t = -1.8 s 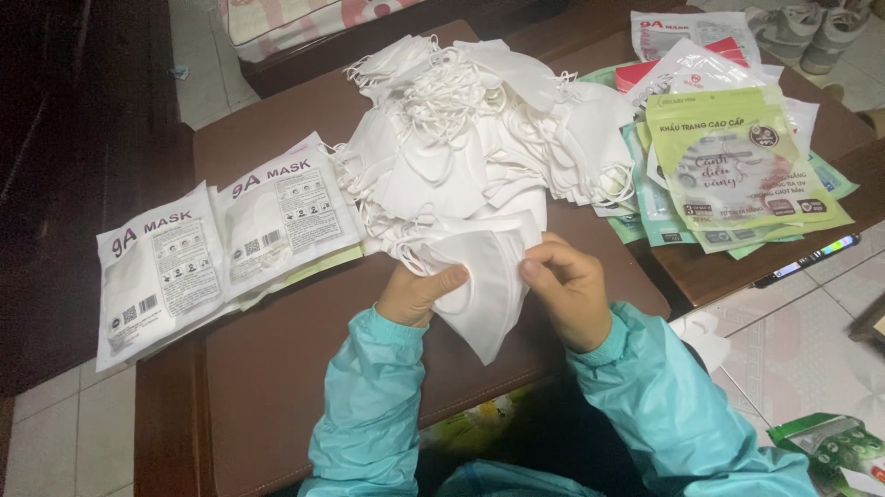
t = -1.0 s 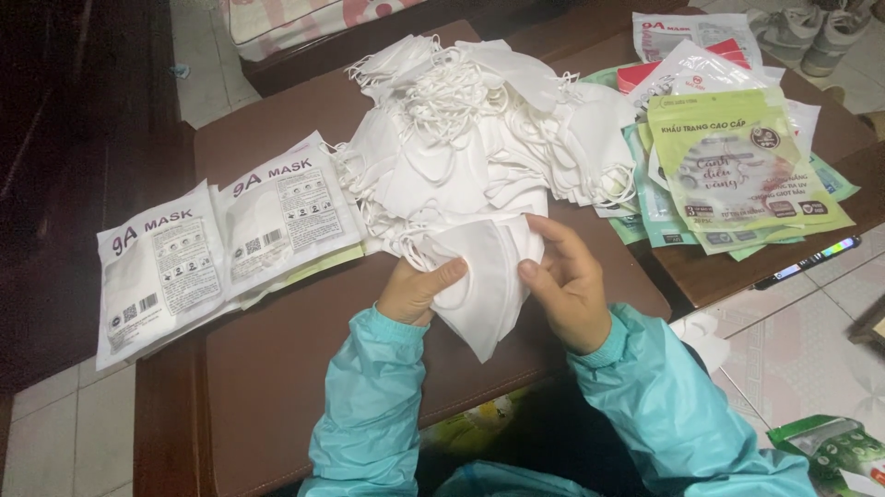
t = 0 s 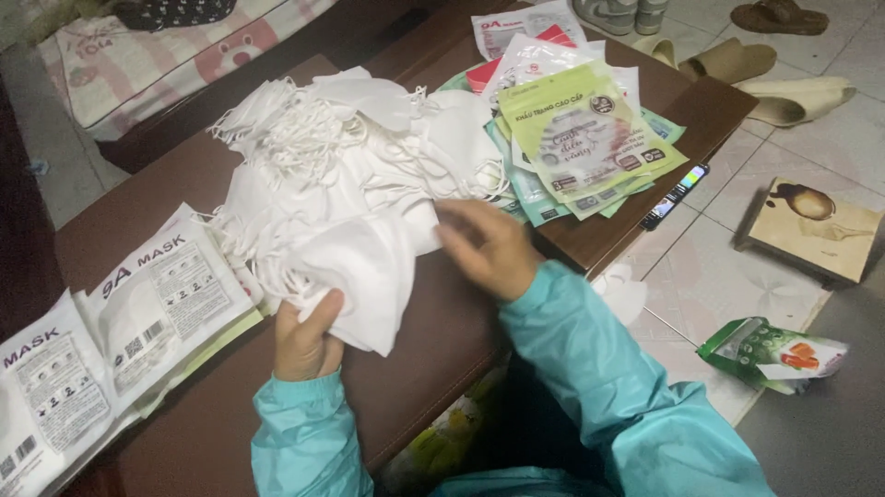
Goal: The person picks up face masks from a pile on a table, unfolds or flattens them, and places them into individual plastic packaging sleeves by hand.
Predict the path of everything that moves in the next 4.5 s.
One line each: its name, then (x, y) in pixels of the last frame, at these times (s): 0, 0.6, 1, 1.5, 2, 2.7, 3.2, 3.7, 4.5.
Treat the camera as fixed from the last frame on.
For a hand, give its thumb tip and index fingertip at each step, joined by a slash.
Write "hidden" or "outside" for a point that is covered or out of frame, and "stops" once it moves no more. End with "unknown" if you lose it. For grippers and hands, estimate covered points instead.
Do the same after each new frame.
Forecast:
stack of white face masks: (353, 280) (336, 280) (309, 296) (295, 290) (453, 193) (451, 198) (443, 209) (416, 229) (408, 251)
light green plastic mask pouch: (581, 134) (584, 132) (494, 192) (416, 290) (386, 319) (427, 331) (338, 391) (282, 406) (254, 403)
left hand: (339, 299)/(318, 260) (317, 296)/(302, 254) (292, 301)/(277, 255) (281, 317)/(251, 287) (334, 334)/(279, 314) (378, 349)/(332, 329) (253, 415)/(247, 381) (358, 401)/(337, 380) (316, 393)/(281, 364)
right hand: (439, 231)/(433, 204) (572, 200)/(571, 197) (455, 246)/(445, 233) (346, 374)/(320, 286) (448, 206)/(458, 162) (443, 204)/(453, 162) (438, 213)/(444, 174) (410, 232)/(414, 200) (407, 259)/(409, 229)

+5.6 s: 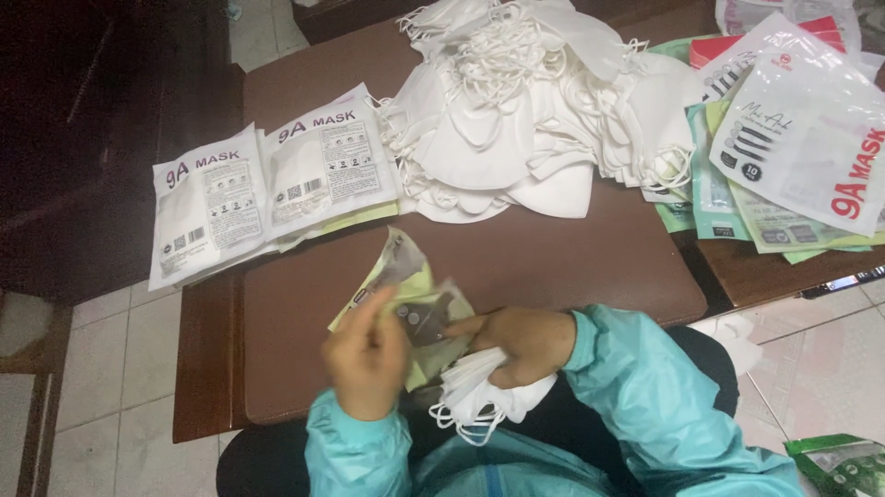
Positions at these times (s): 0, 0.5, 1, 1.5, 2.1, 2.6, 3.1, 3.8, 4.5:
stack of white face masks: (487, 391) (463, 295) (463, 301) (405, 315) (408, 317) (457, 357) (451, 332) (362, 191) (300, 151)
light green plastic mask pouch: (408, 311) (379, 304) (389, 317) (400, 310) (439, 320) (456, 343) (453, 318) (366, 180) (306, 143)
left hand: (385, 314)/(392, 290) (397, 303)/(388, 276) (429, 296)/(404, 259) (470, 317)/(468, 277) (507, 339)/(496, 333) (425, 308)/(421, 309) (405, 298)/(401, 287) (267, 299)/(255, 293) (288, 301)/(270, 295)
right hand: (496, 382)/(472, 375) (481, 297)/(480, 280) (457, 312)/(453, 306) (457, 346)/(454, 344) (476, 343)/(477, 347) (481, 282)/(472, 277) (484, 270)/(489, 259) (381, 203)/(409, 159) (303, 148)/(352, 91)

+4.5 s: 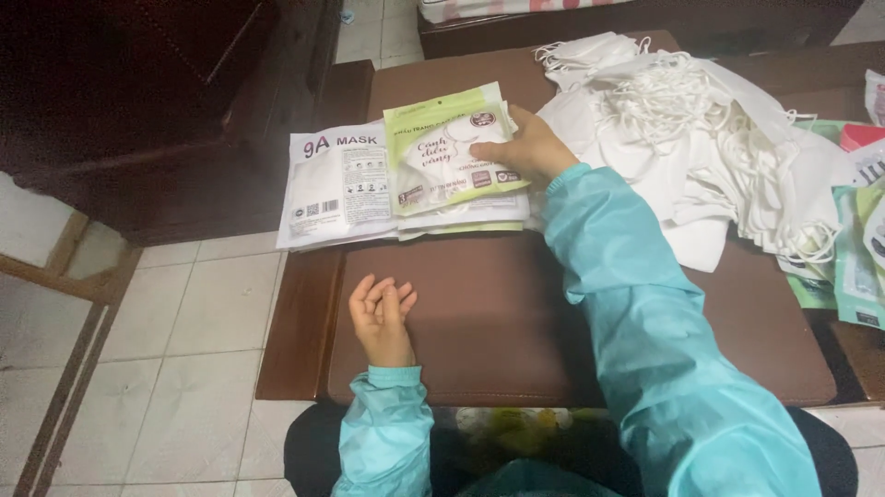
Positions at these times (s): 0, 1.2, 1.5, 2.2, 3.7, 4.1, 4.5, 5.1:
small bunch of white face masks: hidden (612, 191) (629, 226) (543, 228) (536, 227) (541, 225) (571, 221) (597, 280)
white folded face mask: hidden hidden hidden (668, 229) (604, 232) (615, 216) (670, 236) (609, 287)
left hand: (391, 288)/(371, 278) (541, 206)/(525, 189) (577, 221)/(543, 166) (522, 206)/(526, 189) (491, 196)/(515, 188) (495, 192)/(520, 184) (540, 195)/(546, 190) (573, 228)/(587, 231)
right hand: (450, 153)/(498, 112) (671, 212)/(668, 199) (694, 211)/(683, 201) (709, 218)/(705, 201) (591, 268)/(597, 232) (606, 254)/(608, 257) (712, 245)/(688, 231) (640, 271)/(609, 271)

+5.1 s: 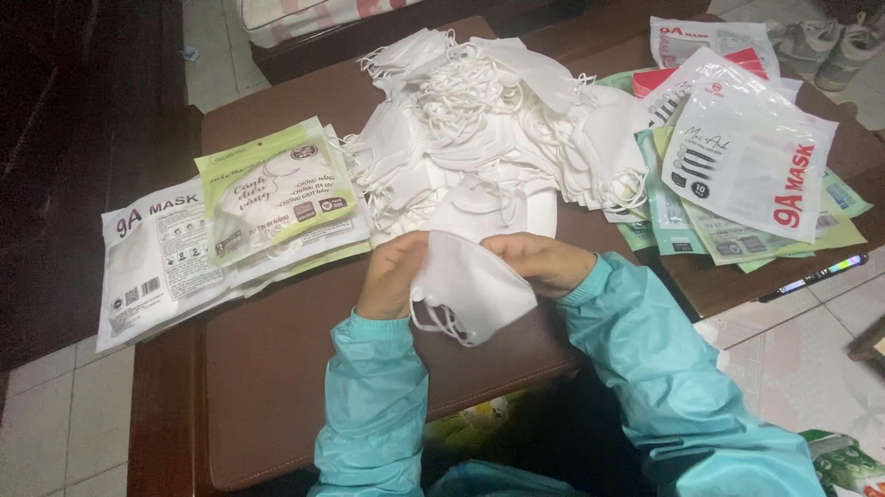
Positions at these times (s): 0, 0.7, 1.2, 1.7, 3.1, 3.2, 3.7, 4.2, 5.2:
small bunch of white face masks: (463, 283) (418, 253) (391, 249) (391, 249) (449, 254) (446, 254) (425, 240) (426, 241) (474, 275)
white folded face mask: (473, 214) (473, 214) (466, 228) (468, 234) (455, 250) (451, 251) hidden hidden hidden
white folded face mask: hidden hidden hidden hidden hidden hidden (498, 237) (502, 240) (483, 272)
left hand: (424, 241)/(441, 238) (377, 232)/(375, 220) (353, 230)/(350, 218) (355, 229)/(352, 216) (410, 228)/(417, 213) (420, 229)/(416, 211) (380, 220)/(378, 207) (383, 220)/(381, 207) (447, 243)/(440, 216)
right hand: (498, 263)/(475, 270) (478, 242)/(478, 222) (480, 268)/(473, 264) (492, 261)/(493, 231) (496, 230)/(480, 216) (483, 241)/(474, 226) (479, 286)/(479, 250) (491, 269)/(486, 261) (496, 240)/(493, 233)

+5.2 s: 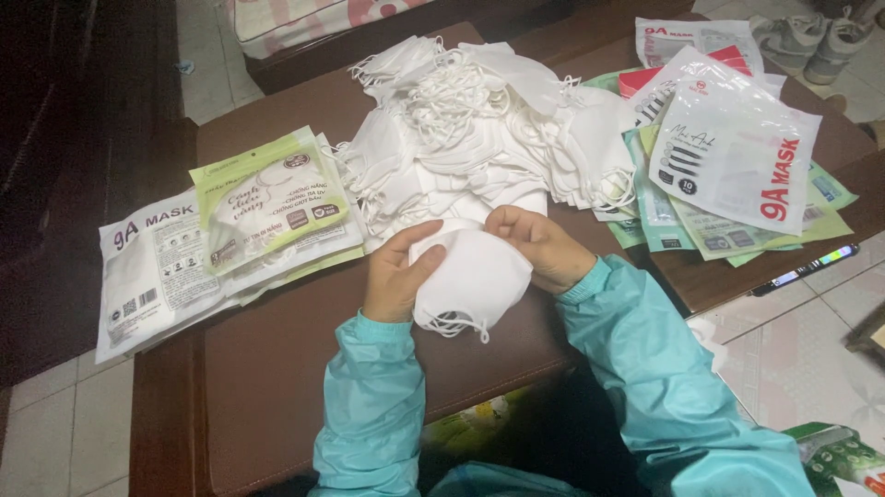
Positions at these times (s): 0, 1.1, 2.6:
small bunch of white face masks: (467, 279) (451, 251) (437, 245)
white folded face mask: (595, 138) (592, 146) (512, 241)
left hand: (440, 248)/(433, 222) (420, 240)/(422, 227) (398, 235)/(397, 225)
right hand: (489, 244)/(486, 237) (581, 175)/(595, 153) (539, 203)/(544, 189)

